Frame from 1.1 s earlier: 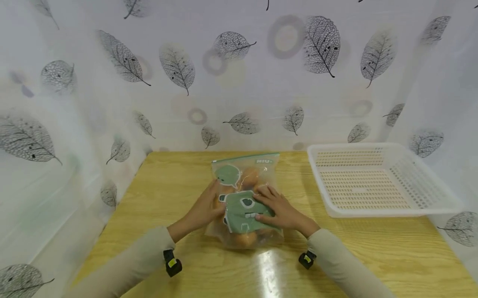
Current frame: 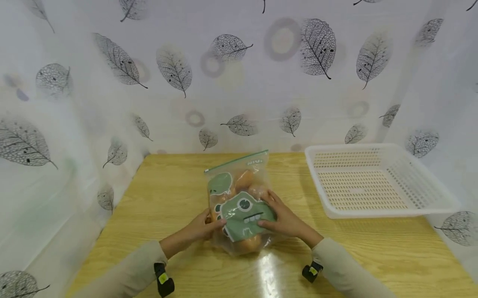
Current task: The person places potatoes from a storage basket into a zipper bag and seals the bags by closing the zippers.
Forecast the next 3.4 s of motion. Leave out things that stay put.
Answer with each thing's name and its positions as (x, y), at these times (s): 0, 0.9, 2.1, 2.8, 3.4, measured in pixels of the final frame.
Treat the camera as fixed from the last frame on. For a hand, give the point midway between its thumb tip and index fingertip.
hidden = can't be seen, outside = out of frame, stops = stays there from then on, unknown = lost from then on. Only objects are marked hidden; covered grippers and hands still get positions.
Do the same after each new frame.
zipper bag of potatoes with green dinosaur print: (240, 205) (245, 206) (252, 202) (252, 202) hidden
left hand: (220, 211) (215, 223) (196, 230) (222, 186) unknown
right hand: (259, 209) (276, 212) (291, 225) (289, 227) unknown

